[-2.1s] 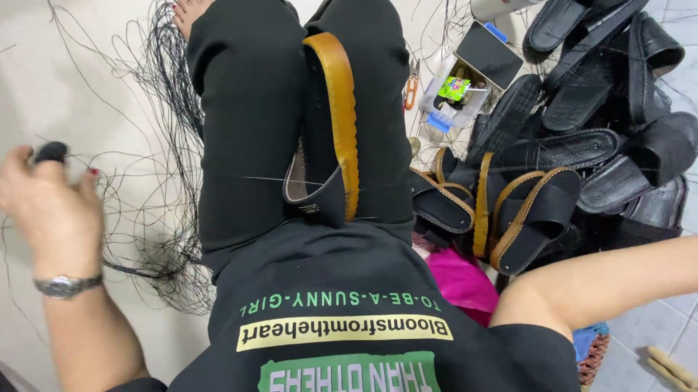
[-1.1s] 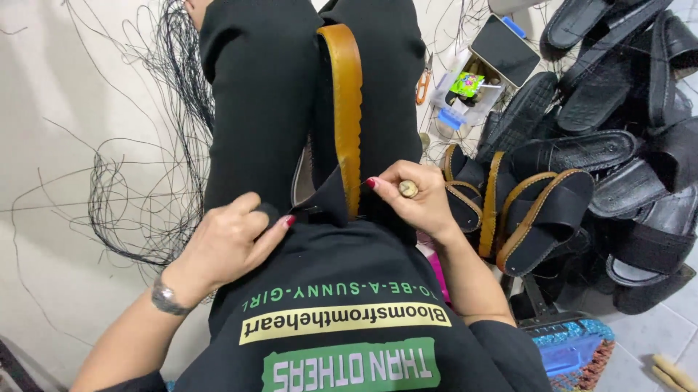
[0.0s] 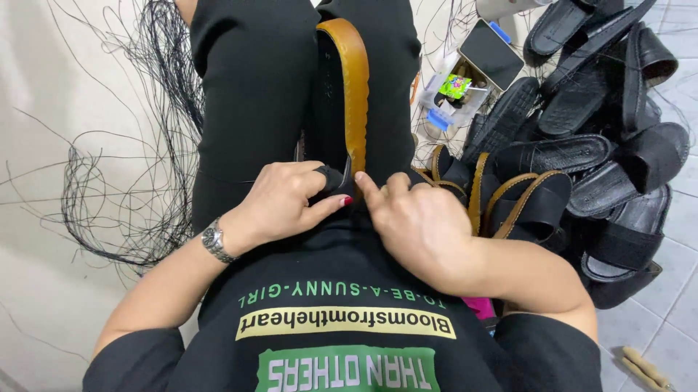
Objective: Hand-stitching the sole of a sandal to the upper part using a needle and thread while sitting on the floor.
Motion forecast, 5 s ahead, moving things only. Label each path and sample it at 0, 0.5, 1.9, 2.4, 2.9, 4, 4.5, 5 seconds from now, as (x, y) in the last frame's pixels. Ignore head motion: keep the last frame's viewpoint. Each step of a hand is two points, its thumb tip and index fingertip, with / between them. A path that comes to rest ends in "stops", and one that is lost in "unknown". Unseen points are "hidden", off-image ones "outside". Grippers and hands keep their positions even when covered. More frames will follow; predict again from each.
wooden-handled stitching awl: (386, 187) (368, 187) (404, 200) (383, 209) (391, 183) (386, 189) (385, 176) (390, 179)
black stitching thread: (300, 178) (283, 177) (305, 166) (311, 171) (303, 172) (348, 180) (264, 172) (344, 176)
left hand: (344, 198)/(306, 205) (263, 181)/(244, 192) (272, 166)/(273, 165) (276, 167)/(272, 181) (269, 176)/(254, 180) (295, 202)/(274, 203) (195, 180)/(177, 202) (314, 201)/(274, 201)
right hand: (387, 199)/(360, 174) (375, 201)/(361, 180) (373, 198)/(369, 186) (396, 190)/(374, 171) (383, 163)/(385, 157) (363, 184)/(362, 186) (377, 179)/(368, 162) (393, 194)/(359, 171)

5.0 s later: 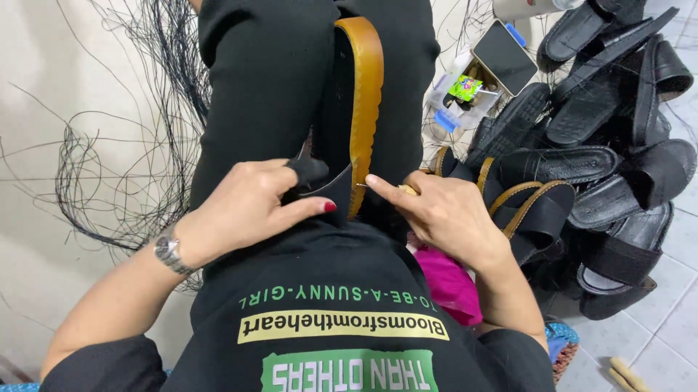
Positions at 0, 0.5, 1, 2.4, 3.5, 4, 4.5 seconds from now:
black sandal with tan sole: (349, 118) (347, 122) (348, 120) (344, 127) (355, 116) (368, 118) (365, 118)
wooden-handled stitching awl: (401, 189) (394, 202) (382, 194) (407, 215) (397, 186) (399, 179) (378, 182)
black stitching thread: (356, 184) hidden hidden (360, 212) (267, 196) (279, 201) (276, 200)
left hand: (323, 207)/(282, 205) (345, 216)/(306, 221) (351, 217)/(323, 220) (339, 206)/(295, 210) (351, 203)/(341, 208) (345, 203)/(341, 216) (346, 205)/(337, 214)
right hand: (402, 204)/(371, 179) (400, 214)/(367, 182) (367, 188)/(389, 128) (446, 239)/(407, 204) (410, 204)/(369, 170) (414, 190)/(367, 176) (392, 192)/(359, 180)

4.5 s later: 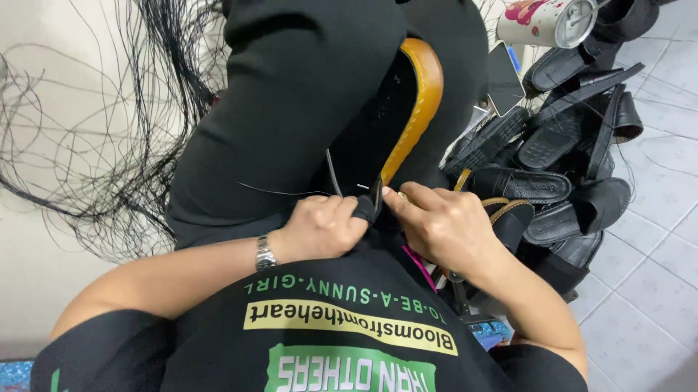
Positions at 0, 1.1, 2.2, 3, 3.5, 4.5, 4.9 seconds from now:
black sandal with tan sole: (389, 122) (375, 133) (380, 123) (393, 126) (392, 127) (392, 127) (398, 139)
wooden-handled stitching awl: (399, 195) (440, 242) hidden (429, 203) (422, 209) (408, 214) (386, 204)
black stitching thread: (286, 193) (401, 223) (332, 171) (396, 187) (359, 184) (335, 186) (366, 189)
left hand: (360, 211)/(346, 217) (327, 199)/(334, 193) (236, 147)/(242, 131) (314, 232)/(265, 233) (325, 186)/(311, 162) (283, 188)/(269, 198) (339, 206)/(329, 220)
right hand: (411, 208)/(380, 189) (449, 272)/(435, 224) (620, 221)/(653, 220) (402, 188)/(403, 199) (415, 221)/(397, 191) (414, 226)/(399, 202) (391, 221)/(389, 203)

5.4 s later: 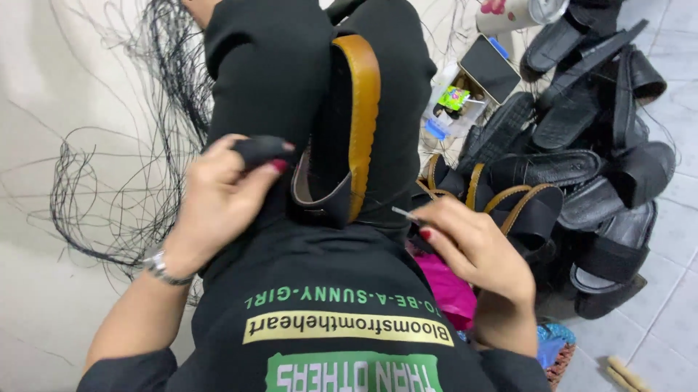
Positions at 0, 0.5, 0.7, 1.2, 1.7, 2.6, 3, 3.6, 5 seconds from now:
black sandal with tan sole: (345, 131) (345, 131) (345, 131) (345, 131) (345, 131) (330, 131) (342, 122) (335, 122) (341, 115)
wooden-handled stitching awl: (412, 217) (416, 210) (386, 196) (387, 206) (696, 230) (374, 203) (396, 187) (386, 191) (370, 177)
black stitching thread: (373, 205) (370, 190) (323, 180) (319, 180) (280, 175) (239, 218) (318, 182) (244, 202) (267, 195)
left hand: (276, 173)/(287, 158) (291, 176)/(282, 188) (290, 172)/(278, 184) (287, 175)/(276, 186) (189, 167)/(184, 149) (255, 248)/(226, 267) (292, 189)/(272, 164) (349, 206)/(333, 215) (346, 200)/(337, 215)
right hand: (422, 238)/(414, 215) (409, 196)/(405, 193) (400, 188)/(390, 175) (385, 195)/(379, 183) (661, 182)/(662, 168) (349, 190)/(351, 199) (395, 203)/(366, 176) (395, 203)/(361, 175) (389, 191)/(356, 174)

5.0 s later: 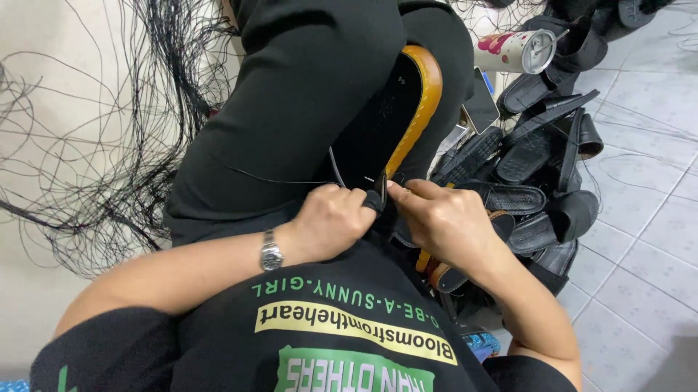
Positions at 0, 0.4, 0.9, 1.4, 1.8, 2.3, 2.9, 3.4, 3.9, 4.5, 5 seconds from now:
black sandal with tan sole: (390, 124) (382, 138) (388, 140) (388, 138) (388, 138) (388, 138) (388, 138) (388, 138) (383, 135) (385, 133) (378, 136)
wooden-handled stitching awl: (399, 191) (390, 199) (383, 206) (420, 230) (401, 215) (637, 283) (415, 205) (405, 205) (416, 207) (399, 206) (377, 192)
black stitching thread: (286, 181) (337, 192) (358, 193) (360, 180) (355, 185) (318, 157) (385, 189) (305, 175) (278, 158) (296, 162) (376, 195)
left hand: (367, 206)/(353, 218) (302, 195)/(279, 200) (347, 201)/(327, 200) (320, 176)/(334, 164) (321, 181)/(331, 164) (219, 122)/(212, 119) (345, 205)/(308, 196) (220, 174)/(198, 191) (350, 217)/(314, 207) (365, 220)/(340, 216) (330, 220)/(353, 218)
right hand: (413, 209)/(386, 184) (401, 208)/(404, 205) (391, 211)/(385, 197) (391, 232)/(398, 213) (412, 198)/(410, 178) (619, 240)/(634, 237) (387, 190)/(389, 195) (403, 212)/(396, 195) (414, 213)/(387, 189) (401, 219)/(387, 189) (394, 215)/(384, 195)

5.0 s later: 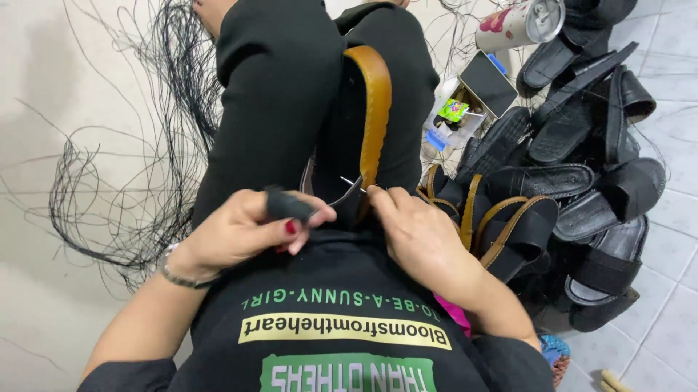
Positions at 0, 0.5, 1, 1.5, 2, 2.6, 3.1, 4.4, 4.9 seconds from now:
black sandal with tan sole: (354, 136) (363, 136) (369, 133) (369, 133) (369, 133) (369, 133) (369, 133) (352, 129) (351, 133)
wooden-handled stitching awl: (364, 191) (441, 222) (419, 237) (406, 226) (392, 216) (592, 197) (401, 207) (402, 200) (408, 194)
black stitching thread: (340, 196) (393, 202) (339, 176) (351, 185) (338, 182) (338, 177) (369, 196) (265, 187) (263, 192)
left hand: (297, 227)/(323, 222) (324, 191)/(334, 182) (312, 174)/(315, 170) (324, 186)/(319, 185) (320, 179)/(314, 182) (285, 193)/(294, 172) (320, 177)/(281, 182) (366, 215)/(343, 220) (358, 209)/(341, 223)
right hand: (385, 211)/(372, 192) (462, 253)/(453, 211) (395, 250)/(391, 250) (411, 215)/(399, 190) (413, 219)/(392, 193) (551, 173)/(561, 143) (378, 194)/(379, 198) (409, 214)/(374, 178) (411, 206)/(377, 184)

